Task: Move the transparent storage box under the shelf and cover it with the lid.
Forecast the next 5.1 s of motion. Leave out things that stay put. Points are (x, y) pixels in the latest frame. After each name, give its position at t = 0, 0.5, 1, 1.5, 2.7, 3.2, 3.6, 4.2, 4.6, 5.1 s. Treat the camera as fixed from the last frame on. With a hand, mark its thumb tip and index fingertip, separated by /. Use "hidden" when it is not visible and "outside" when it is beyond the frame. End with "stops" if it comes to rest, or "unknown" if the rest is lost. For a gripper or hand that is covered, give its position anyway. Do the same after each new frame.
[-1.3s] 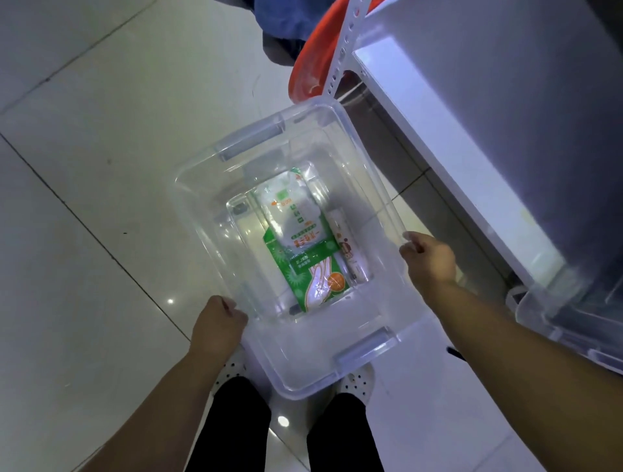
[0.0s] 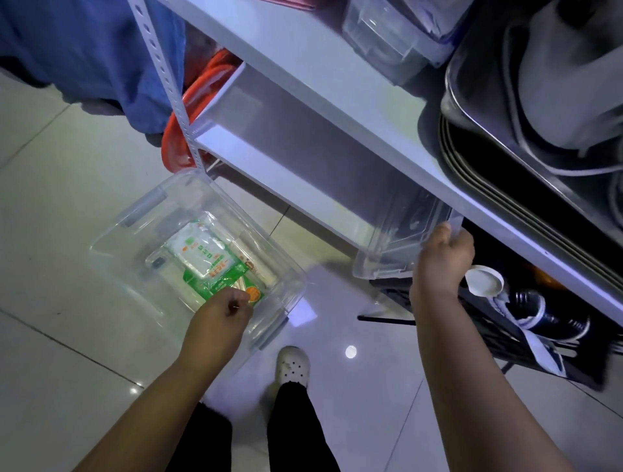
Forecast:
transparent plastic storage box: (202, 268) (202, 268) (202, 268) (202, 268) (202, 268) (202, 268) (202, 268) (202, 268) (202, 268) (214, 274)
transparent plastic lid: (409, 232) (326, 206) (230, 245) (206, 264) (206, 258) (203, 256) (212, 265) (224, 273) (229, 274) (227, 282)
left hand: (246, 302)/(251, 301) (219, 272)/(225, 265) (192, 281)/(167, 280) (171, 316)/(150, 317) (223, 341)/(190, 314) (244, 347)/(239, 307) (197, 302)/(199, 288) (151, 228)/(135, 226) (148, 224)/(132, 209) (173, 308)/(132, 317)
right hand: (449, 224)/(439, 226) (272, 274)/(294, 258) (212, 370)/(218, 335) (226, 349)/(226, 329) (279, 312)/(302, 317) (283, 314)/(292, 319) (252, 291)/(268, 270) (194, 267)/(189, 235) (194, 268)/(190, 236) (269, 245)/(281, 232)

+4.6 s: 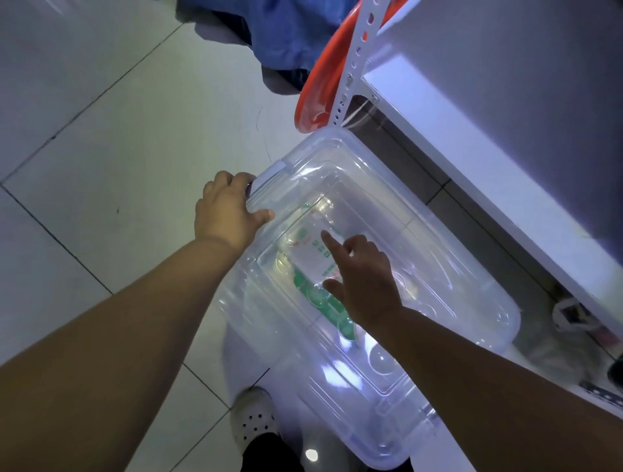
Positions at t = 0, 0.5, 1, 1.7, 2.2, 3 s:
transparent plastic storage box: (346, 292) (355, 303) (374, 348) outside outside outside
transparent plastic lid: (360, 297) (355, 307) (374, 351) outside outside outside
left hand: (272, 206)/(253, 177) (289, 343)/(231, 341) (285, 379)/(237, 380) (445, 387)/(266, 270) (512, 215)/(438, 150) outside
right hand: (324, 286)/(328, 235) (445, 273)/(463, 254) (508, 328)/(509, 304) outside outside outside

